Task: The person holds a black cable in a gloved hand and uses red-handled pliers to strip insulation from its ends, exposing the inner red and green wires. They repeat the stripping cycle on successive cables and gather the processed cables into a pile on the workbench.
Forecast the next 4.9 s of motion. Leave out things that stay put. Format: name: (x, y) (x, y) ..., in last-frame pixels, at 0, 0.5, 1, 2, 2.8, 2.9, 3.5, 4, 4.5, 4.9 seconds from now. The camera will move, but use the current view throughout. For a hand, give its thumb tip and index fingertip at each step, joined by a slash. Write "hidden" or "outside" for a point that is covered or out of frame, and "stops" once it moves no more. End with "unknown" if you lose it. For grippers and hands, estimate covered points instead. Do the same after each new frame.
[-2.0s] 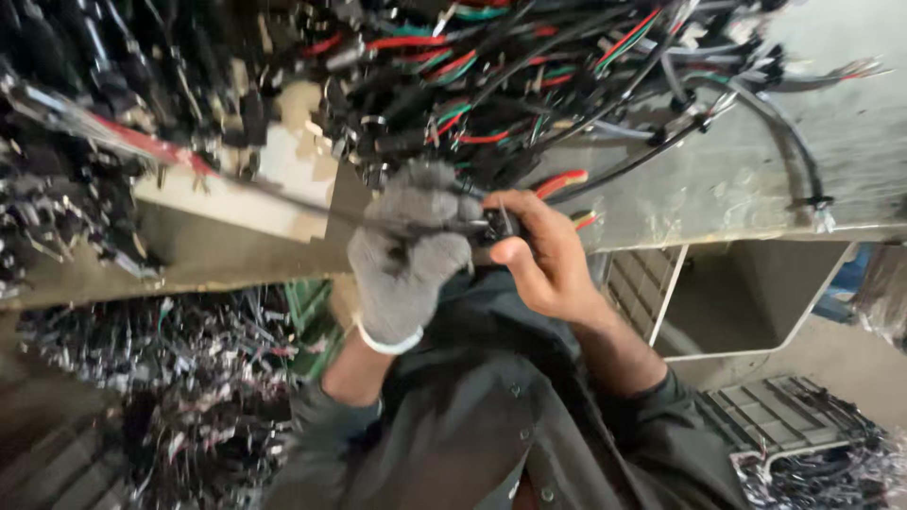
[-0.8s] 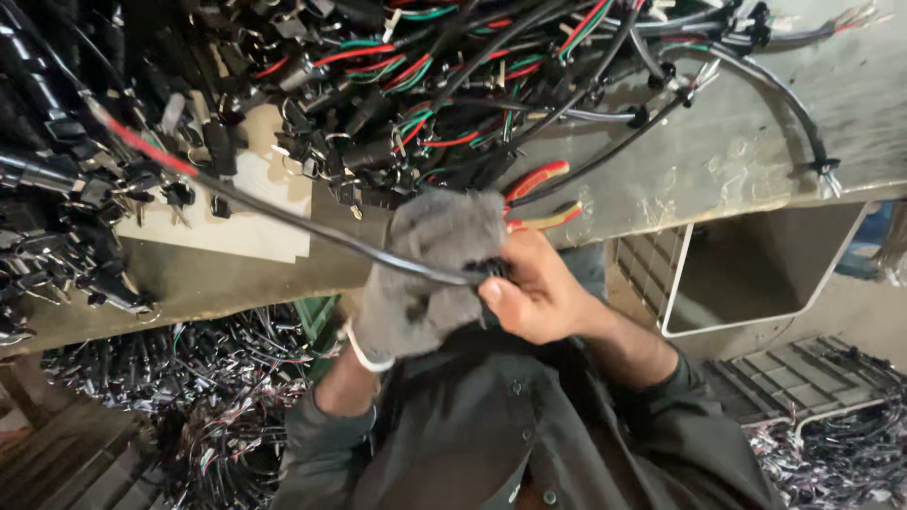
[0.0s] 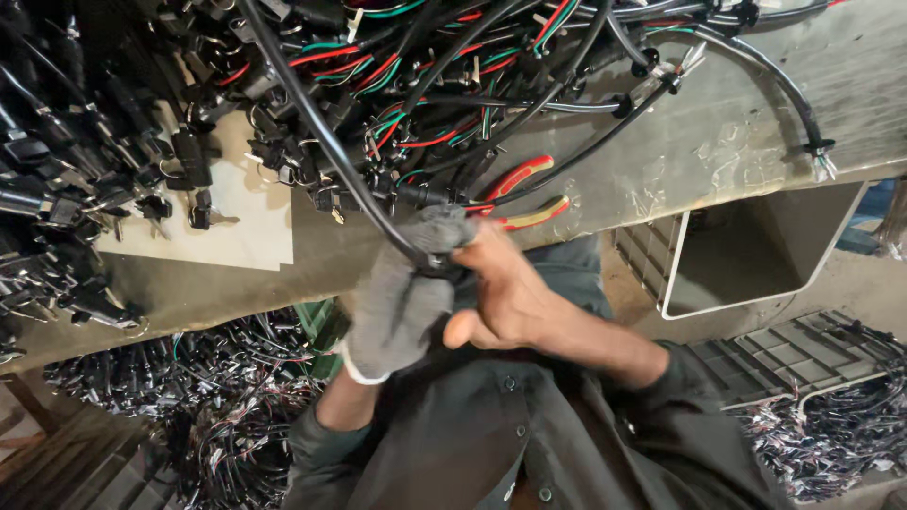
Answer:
red-handled long-nose pliers: (490, 207) (481, 230) (584, 254) (482, 251) (504, 256) (492, 251) (590, 172) (579, 106) (586, 139) (586, 139)
black cable with key switch: (340, 163) (406, 150) (476, 155) (504, 140) (550, 174) (580, 195) hidden hidden hidden hidden
black cable with key switch: (574, 160) (574, 160) (574, 160) (574, 160) (574, 160) (574, 160) (574, 160) (548, 209) (556, 276) (440, 372)
left hand: (423, 274)/(427, 247) (395, 278)/(408, 244) (401, 301)/(426, 244) (476, 300)/(417, 237) (476, 333)/(458, 246) (480, 335)/(479, 248) (266, 216)/(192, 189) (474, 242)/(456, 220) (450, 288)/(469, 274) (447, 296)/(449, 279)
right hand: (438, 339)/(451, 262) (491, 249)/(488, 196) (541, 274)/(512, 248) (463, 244)/(476, 220) (448, 256)/(485, 230) (450, 260)/(483, 230) (535, 158)/(573, 139) (521, 146)/(610, 50) (618, 302)/(538, 294) (454, 364)/(460, 346)

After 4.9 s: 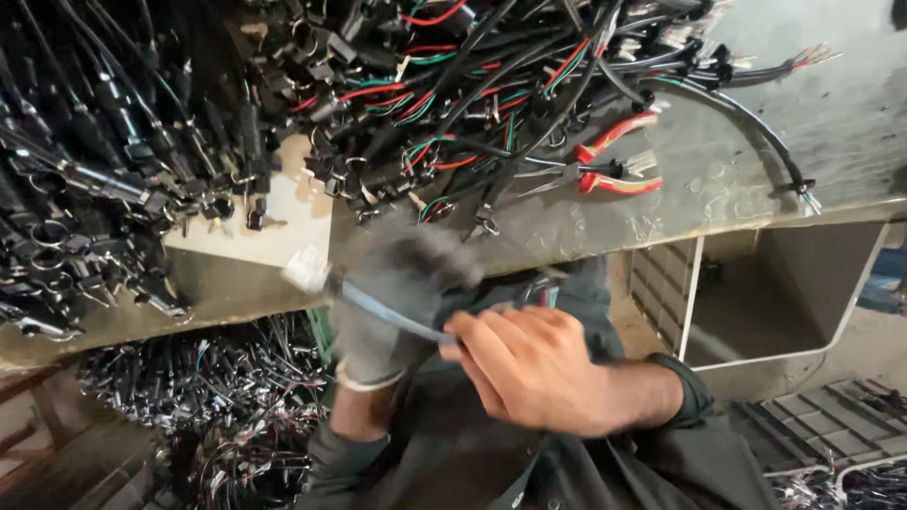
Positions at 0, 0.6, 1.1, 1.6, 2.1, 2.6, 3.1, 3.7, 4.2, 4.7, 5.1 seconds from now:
red-handled long-nose pliers: (588, 167) (588, 167) (588, 167) (588, 167) (588, 167) (588, 167) (588, 167) (666, 159) (524, 257) (521, 251) (533, 261)
black cable with key switch: (439, 336) (578, 365) (440, 158) (343, 296) (372, 187) (411, 264) (397, 156) (459, 143) (566, 178) (516, 164) (535, 163)
left hand: (454, 290)/(457, 277) (568, 386)/(579, 367) (407, 269)/(441, 254) (478, 280)/(441, 244) (480, 263)/(438, 202) (485, 321)/(496, 275) (470, 280)/(477, 228) (461, 282)/(463, 270) (474, 294)/(476, 232) (503, 298)/(461, 237) (476, 279)/(463, 245)
right hand: (456, 353)/(462, 337) (741, 316)/(613, 360) (581, 204)/(532, 185) (487, 273)/(478, 239) (494, 265)/(481, 243) (490, 307)/(457, 290) (490, 288)/(498, 235) (635, 191)/(650, 147) (491, 255)/(514, 234) (506, 264)/(519, 236) (524, 277)/(537, 251)

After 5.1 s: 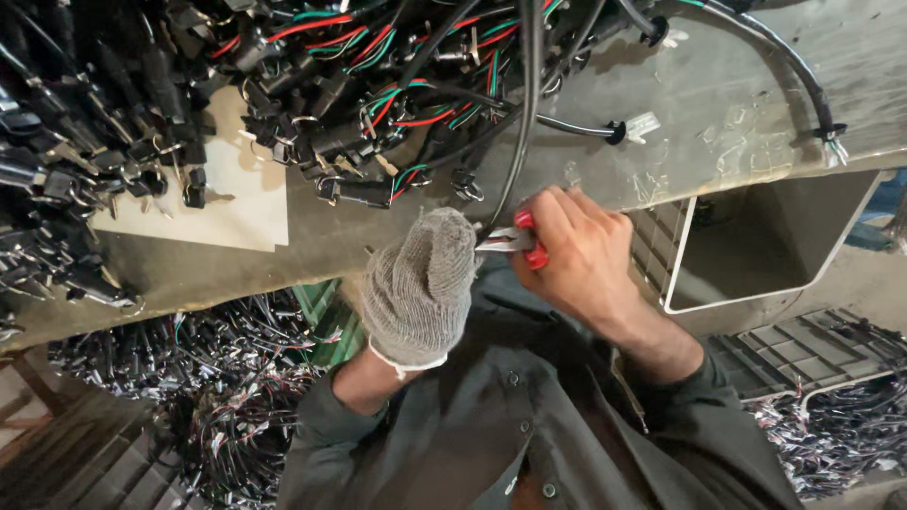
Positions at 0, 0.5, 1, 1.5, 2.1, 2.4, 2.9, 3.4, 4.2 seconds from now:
red-handled long-nose pliers: (529, 239) (525, 237) (517, 225) (588, 124) stops
black cable with key switch: (529, 113) (570, 142) (572, 114) hidden hidden hidden hidden hidden hidden
black cable with key switch: hidden hidden hidden hidden (438, 110) (500, 158) (361, 342) (432, 255) (595, 294)
left hand: (463, 253)/(447, 220) (502, 317)/(494, 235) (486, 268)/(461, 189) (387, 173)/(339, 103) (429, 268)/(334, 177) (357, 250)/(335, 172) (394, 229)/(403, 203) (343, 266)/(381, 217) (571, 336)/(576, 323)
right hand: (517, 247)/(532, 221) (466, 225)/(507, 208) (490, 211)/(528, 201) (494, 170)/(516, 130) (464, 104)/(428, 171) (519, 148)/(466, 219) (396, 387)/(401, 383) (420, 266)/(452, 252) outside/(710, 295)

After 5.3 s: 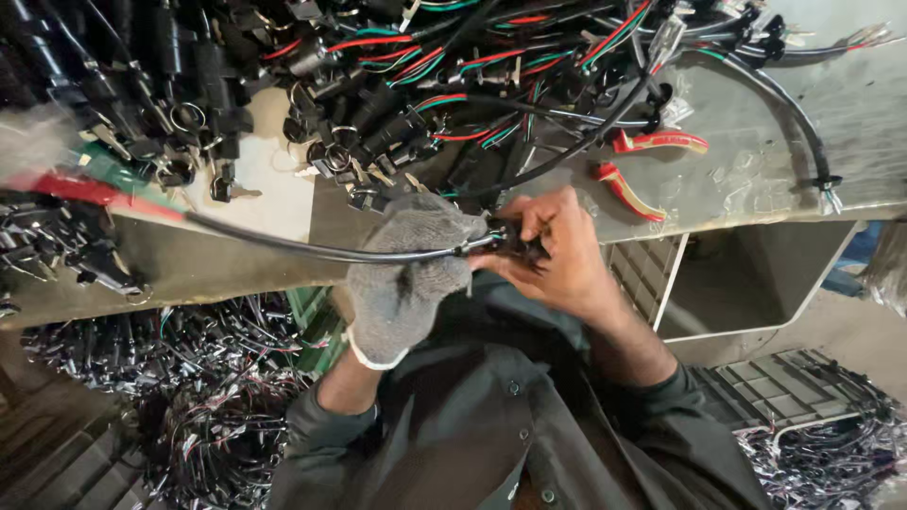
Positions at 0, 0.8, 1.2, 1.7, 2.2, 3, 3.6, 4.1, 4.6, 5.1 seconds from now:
black cable with key switch: (333, 254) (316, 281) (330, 228) (379, 170) (352, 185) (335, 312) (343, 231) (392, 141) (391, 169) (334, 351)
left hand: (469, 266)/(460, 236) (465, 259)/(460, 247) (456, 249)/(451, 239) (480, 250)/(483, 236) (459, 244)/(456, 226) (472, 263)/(476, 263) (497, 271)/(476, 232) (485, 279)/(459, 211) (514, 292)/(509, 219) (495, 327)/(505, 298)
right hand: (473, 260)/(530, 216) (502, 248)/(497, 206) (515, 263)/(493, 226) (536, 262)/(499, 301) (520, 245)/(504, 226) (494, 266)/(497, 220) (493, 270)/(497, 223) (505, 248)/(501, 204) (502, 272)/(485, 263) (499, 329)/(464, 313)

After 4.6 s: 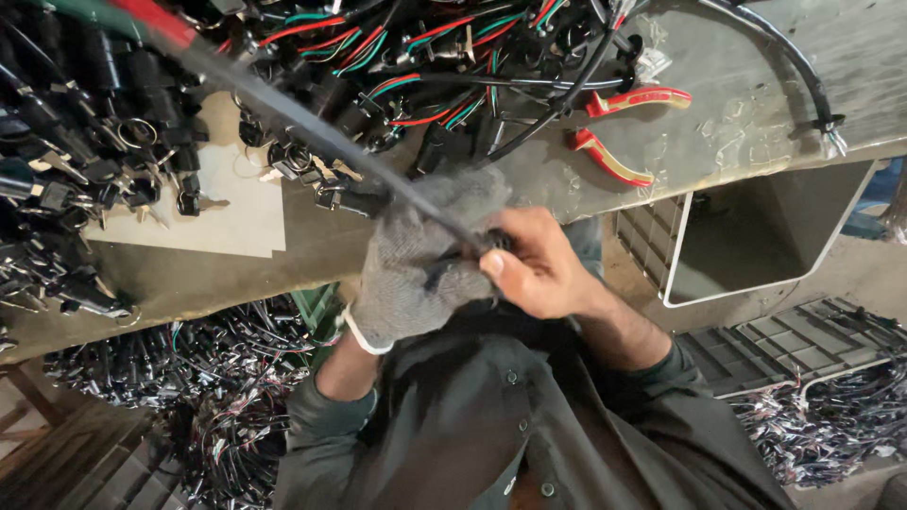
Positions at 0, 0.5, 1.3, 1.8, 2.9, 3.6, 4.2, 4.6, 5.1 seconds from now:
red-handled long-nose pliers: (590, 123) (590, 123) (601, 163) (544, 224) (526, 229) (546, 235) (536, 234) (528, 217) (649, 118)
black cable with key switch: (354, 159) (317, 354) (515, 119) (611, 171) (580, 150) (579, 139) (670, 229) (612, 130) hidden
left hand: (498, 275)/(483, 198) (481, 313)/(487, 282) (442, 240)/(445, 215) (467, 284)/(483, 208) (501, 286)/(466, 211) (478, 248)/(475, 216) (517, 323)/(528, 232) (483, 246)/(465, 167) (413, 224)/(388, 175)
right hand: (486, 255)/(469, 247) (491, 314)/(456, 301) (576, 187)/(625, 140) (532, 220)/(527, 181) (486, 232)/(514, 204) (534, 239)/(555, 216) (476, 240)/(524, 214) (511, 210)/(533, 195) (510, 161)/(493, 130)

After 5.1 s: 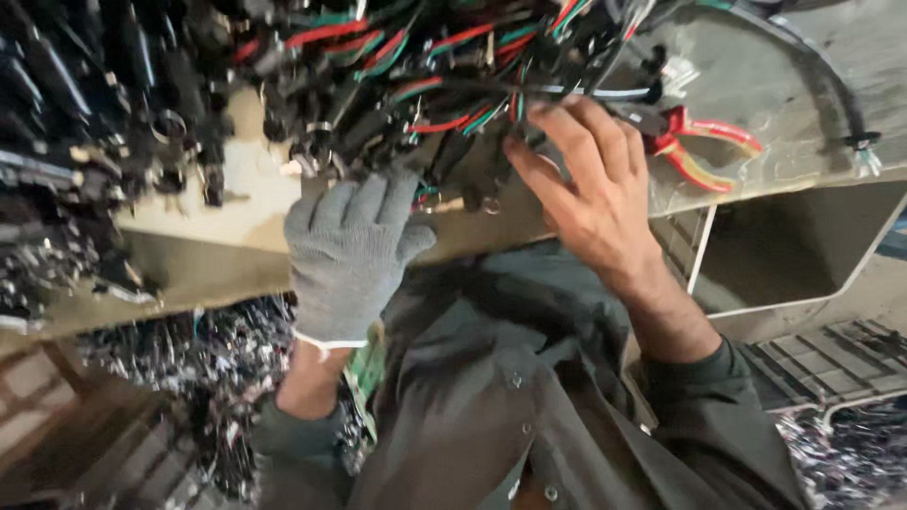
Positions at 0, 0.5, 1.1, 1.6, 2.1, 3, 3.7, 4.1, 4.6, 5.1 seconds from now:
red-handled long-nose pliers: (670, 133) (670, 133) (670, 133) (670, 133) (670, 133) (670, 133) (670, 133) (670, 133) (687, 168) (526, 246)
black cable with key switch: (517, 146) (535, 210) (443, 253) (613, 344) (335, 185) (399, 124) (368, 331) (383, 117) (573, 127) (617, 198)
left hand: (427, 227)/(404, 178) (450, 271)/(450, 234) (434, 308)/(414, 285) (576, 365)/(584, 342) (442, 246)/(433, 209) (484, 247)/(460, 198) (465, 355)/(496, 328) (484, 266)/(489, 210) (470, 262)/(477, 234) (472, 320)/(486, 238)
right hand: (526, 170)/(510, 138) (525, 259)/(475, 260) (441, 298)/(464, 270) outside/(728, 410) (461, 261)/(455, 228) (510, 239)/(486, 205) (497, 347)/(474, 333) (489, 251)/(516, 191) (639, 189)/(688, 145) (476, 235)/(511, 204)

